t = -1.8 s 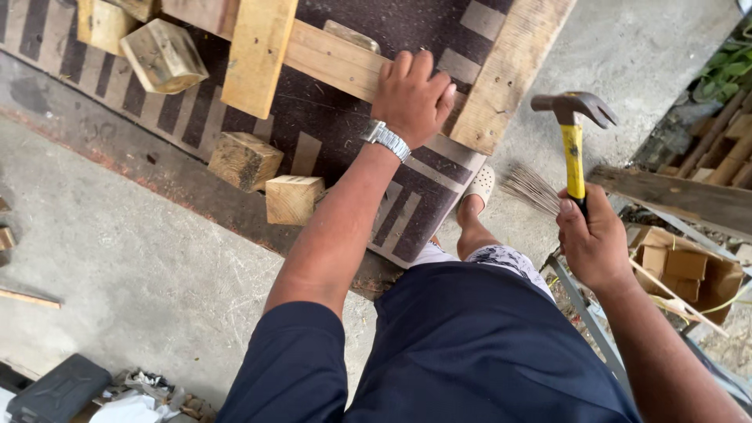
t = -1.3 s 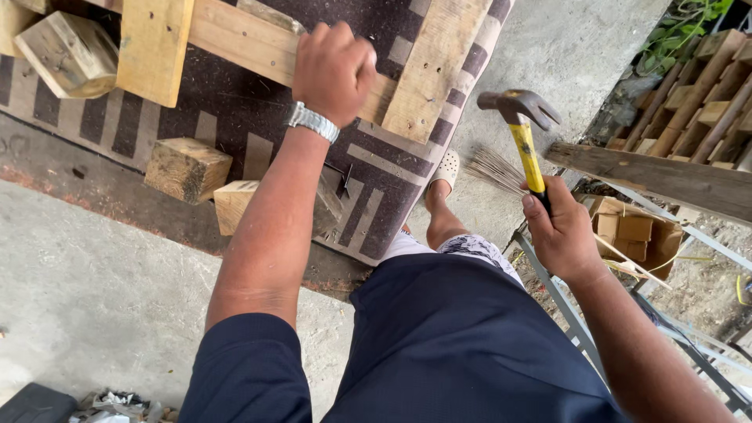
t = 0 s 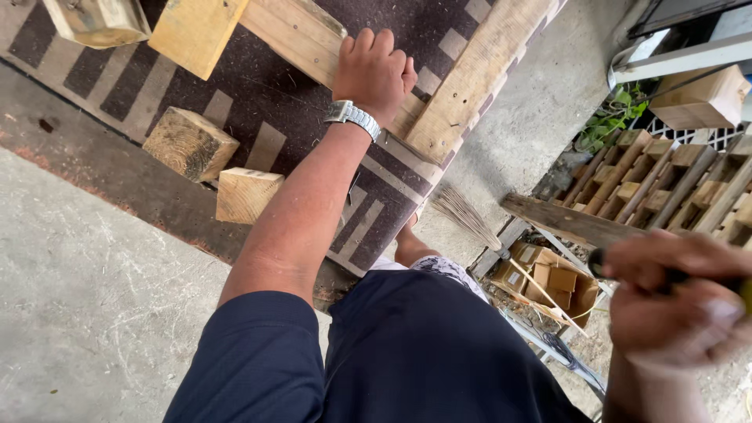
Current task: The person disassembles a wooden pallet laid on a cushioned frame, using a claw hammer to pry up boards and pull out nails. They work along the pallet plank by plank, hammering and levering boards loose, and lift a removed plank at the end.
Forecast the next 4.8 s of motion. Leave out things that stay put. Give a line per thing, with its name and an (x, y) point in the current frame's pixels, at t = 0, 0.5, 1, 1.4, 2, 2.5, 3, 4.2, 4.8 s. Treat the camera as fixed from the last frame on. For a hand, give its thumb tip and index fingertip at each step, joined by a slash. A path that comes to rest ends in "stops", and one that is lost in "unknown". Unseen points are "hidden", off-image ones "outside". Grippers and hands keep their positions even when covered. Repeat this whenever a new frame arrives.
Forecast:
yellow-handled claw hammer: (734, 288) (718, 290) (558, 220) (484, 167) (485, 165) (482, 169) (478, 171) (481, 182) (485, 169)
metal nail: hidden hidden hidden hidden hidden (380, 177) (388, 169) (426, 124) (430, 125)
left hand: (410, 61)/(394, 74) (409, 63)/(394, 74) (408, 63)/(393, 72) (409, 62)/(393, 70) (383, 49)/(382, 34) (378, 169)/(375, 148) (388, 169)/(391, 148) (427, 121)/(432, 116) (427, 125)/(435, 119)
right hand: (630, 262)/(618, 246) (591, 210)/(563, 230) (516, 203)/(519, 200) (490, 195)/(500, 202) (482, 210)/(484, 215) (473, 206)/(474, 216) (470, 206)/(468, 212) (475, 228)/(475, 232) (484, 218)/(489, 208)

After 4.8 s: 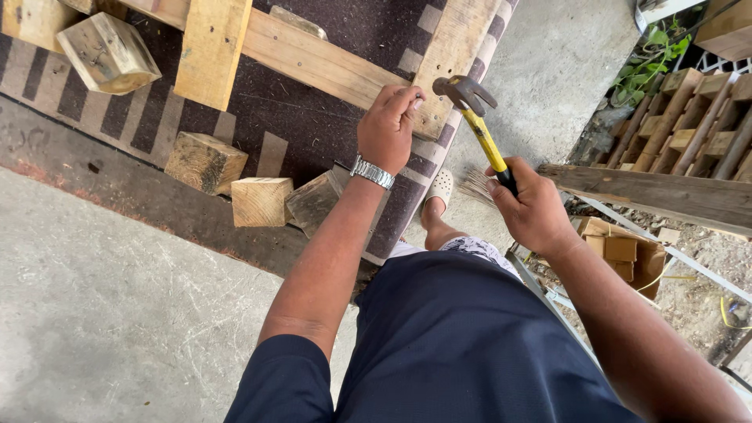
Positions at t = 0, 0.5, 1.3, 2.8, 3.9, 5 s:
yellow-handled claw hammer: (482, 134) (475, 133) (476, 127) (725, 199) (477, 140) (621, 167)
left hand: (417, 102)/(423, 94) (420, 98)/(423, 93) (431, 106)/(433, 95) (374, 51)/(362, 67) (374, 50)/(365, 59) (374, 52)/(365, 67)
right hand: (490, 185)/(494, 174) (486, 180)/(490, 166) (493, 168)/(506, 168) (612, 181)/(576, 185) (502, 181)/(514, 181) (528, 165)/(521, 166)

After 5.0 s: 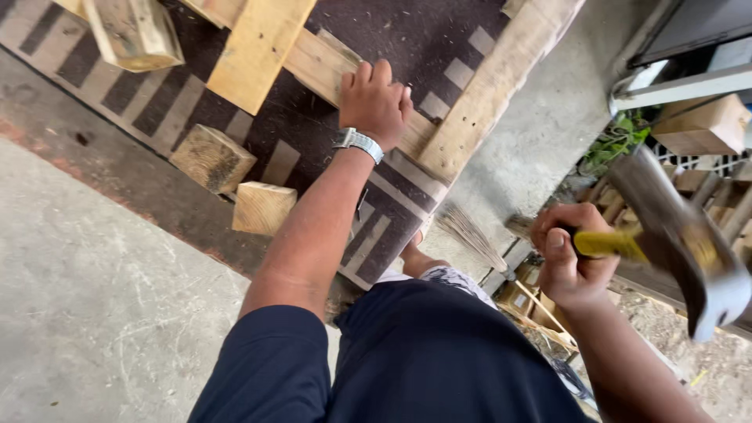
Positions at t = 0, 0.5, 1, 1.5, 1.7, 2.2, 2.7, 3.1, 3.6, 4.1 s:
yellow-handled claw hammer: (623, 244) (521, 211) (584, 140) (707, 62) outside (615, 27) (667, 15) outside outside outside
wooden pallet frame: (388, 100) (403, 68) outside outside outside outside outside outside outside outside
left hand: (408, 91)/(395, 102) (403, 90)/(397, 80) (541, 46)/(502, 22) (542, 2)/(517, 23) outside/(521, 18) (572, 19)/outside (568, 24)/outside (576, 19)/outside (570, 19)/outside (568, 22)/outside
right hand: (541, 226)/(531, 225) (520, 239)/(522, 245) (600, 164)/(597, 169) (726, 31)/(701, 30) outside (660, 22)/(653, 19) (709, 19)/(693, 11) outside outside outside

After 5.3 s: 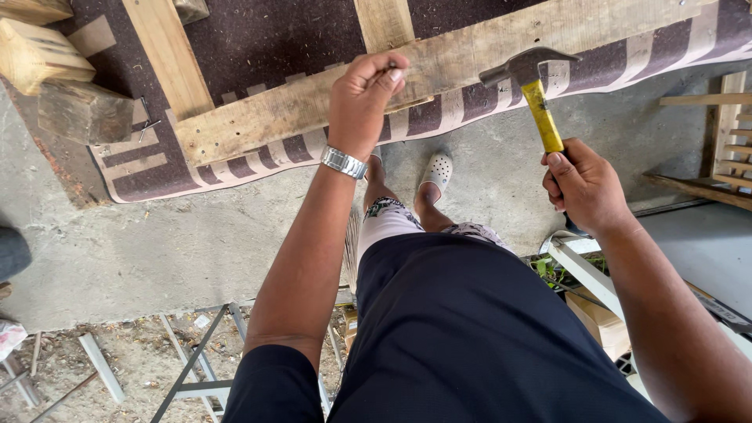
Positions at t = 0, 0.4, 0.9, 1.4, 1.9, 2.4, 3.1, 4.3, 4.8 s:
yellow-handled claw hammer: (541, 115) (527, 118) (510, 108) (470, 106) (489, 93) (503, 88) (462, 64) (458, 127) (444, 131)
metal nail: (394, 67) (417, 61) (418, 72) (415, 78) stops
left hand: (398, 68)/(406, 59) (418, 63)/(420, 58) (415, 72)/(418, 67) (413, 73)/(414, 75) (393, 64)/(401, 59) (330, 59)/(320, 69) (349, 74)/(330, 75) unknown
right hand: (553, 153)/(545, 166) (539, 155)/(532, 168) (520, 153)/(525, 151) (491, 150)/(501, 139) (505, 145)/(515, 131) (503, 140)/(505, 129) (482, 107)/(492, 100) (491, 133)/(524, 102) (467, 142)/(505, 113)

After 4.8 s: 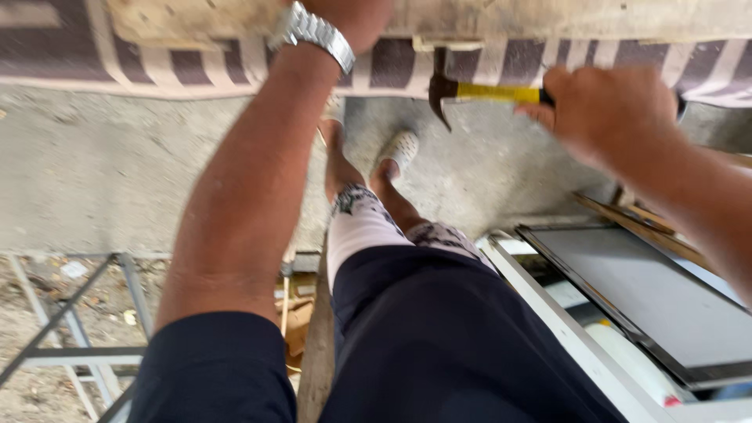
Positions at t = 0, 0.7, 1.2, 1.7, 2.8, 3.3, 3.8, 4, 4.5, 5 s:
yellow-handled claw hammer: (496, 93) (496, 94) (582, 45) (560, 77) (490, 141) (514, 118) (542, 92) (554, 81) (551, 91) (510, 139)
wooden pallet frame: hidden (458, 2) outside outside outside outside outside outside outside outside
right hand: (525, 113)/(575, 90) (518, 117)/(560, 109) (590, 132)/(590, 130) (581, 120)/(590, 143) (496, 171)/(508, 178) (681, 174)/(663, 175) (731, 177)/(684, 175) (546, 132)/(555, 150) (525, 148)/(536, 153) (488, 177)/(492, 186)

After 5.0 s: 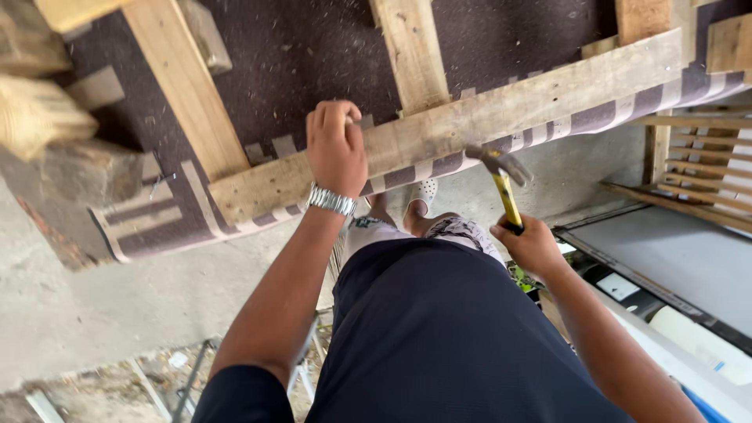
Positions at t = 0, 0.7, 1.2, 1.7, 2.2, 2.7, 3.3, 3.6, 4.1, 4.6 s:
yellow-handled claw hammer: (505, 195) (510, 214) (507, 215) (499, 181) (505, 175) (541, 196) (541, 199) (702, 250) (750, 306) (732, 313)
wooden pallet frame: (414, 59) (414, 59) (414, 59) (414, 59) (414, 59) (414, 59) (410, 40) (410, 30) stops
metal nail: hidden (409, 127) (425, 121) (433, 121) (435, 125) (433, 129) (432, 128) (432, 128) hidden hidden
left hand: (353, 119)/(360, 116) (422, 130)/(423, 116) (433, 123)/(434, 118) (437, 123)/(435, 118) (429, 129)/(438, 124) (431, 131)/(438, 125) (368, 126)/(354, 140) stops
right hand: (495, 229)/(502, 233) (503, 241)/(509, 244) (498, 240)/(505, 243) (493, 221)/(498, 220) (499, 215)/(505, 211) (508, 220)/(511, 222) (527, 218)/(520, 235) (590, 233)/(574, 223) (636, 241)/(594, 226) (542, 226)/(553, 237)

